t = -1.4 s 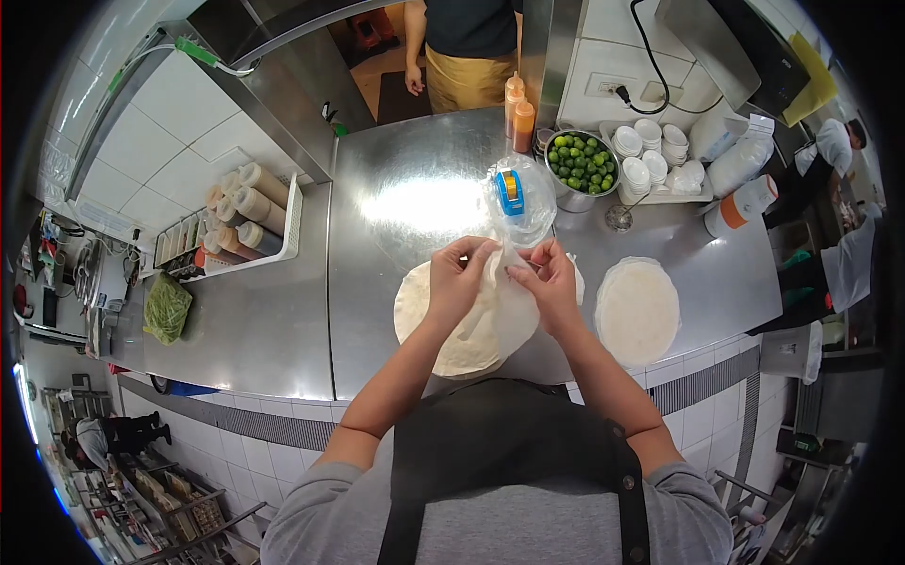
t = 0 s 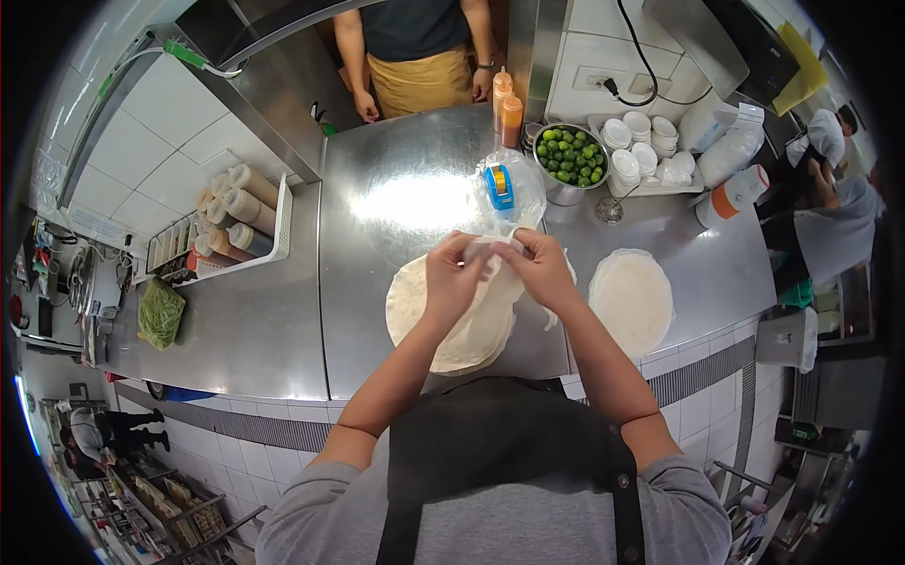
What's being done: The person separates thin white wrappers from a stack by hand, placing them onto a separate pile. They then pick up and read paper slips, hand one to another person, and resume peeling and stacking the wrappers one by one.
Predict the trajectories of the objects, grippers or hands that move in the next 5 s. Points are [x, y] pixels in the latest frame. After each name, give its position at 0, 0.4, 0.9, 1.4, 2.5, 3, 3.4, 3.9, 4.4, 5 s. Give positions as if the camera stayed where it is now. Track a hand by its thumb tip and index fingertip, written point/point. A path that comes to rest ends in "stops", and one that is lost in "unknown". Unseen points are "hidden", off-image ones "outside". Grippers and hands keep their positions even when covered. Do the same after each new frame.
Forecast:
thin white round wrapper: [501, 282] [507, 262] [507, 268] [501, 258] [505, 264] [534, 237] [602, 246] [666, 276] [620, 300] [629, 303]
thin white round wrapper: [488, 291] [497, 276] [494, 273] [490, 265] [483, 271] [449, 235] [421, 244] [417, 267] [452, 284] [509, 322]
left hand: [490, 246]/[489, 245] [495, 245]/[490, 255] [491, 244]/[476, 238] [491, 242]/[486, 234] [492, 239]/[479, 235] [419, 199]/[418, 214] [350, 196]/[354, 199] [397, 226]/[406, 223] [423, 238]/[431, 235] [539, 270]/[542, 270]
right hand: [498, 251]/[514, 258] [501, 257]/[501, 260] [502, 247]/[500, 248] [502, 248]/[500, 248] [507, 260]/[503, 258] [563, 235]/[555, 235] [656, 219]/[645, 219] [701, 251]/[687, 250] [661, 300]/[664, 303] [652, 293]/[670, 273]

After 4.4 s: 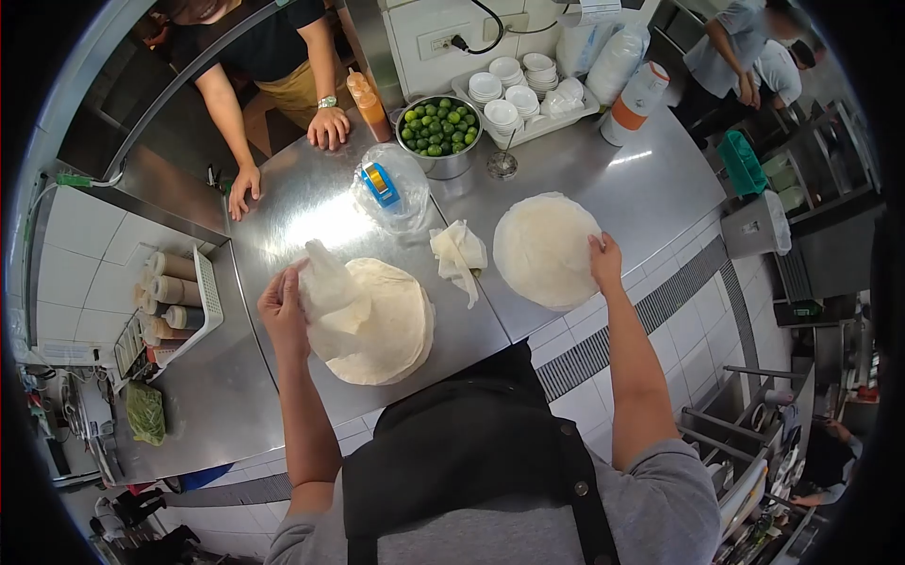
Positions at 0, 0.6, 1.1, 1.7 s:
thin white round wrapper: [337, 301] [392, 321] [576, 186] [558, 245]
left hand: [292, 269]/[302, 262] [401, 260]/[409, 257] [535, 185]/[525, 176] [530, 289]/[545, 273]
right hand: [589, 236]/[596, 237] [565, 234]/[579, 206] [605, 177]/[603, 166] [603, 281]/[593, 276]

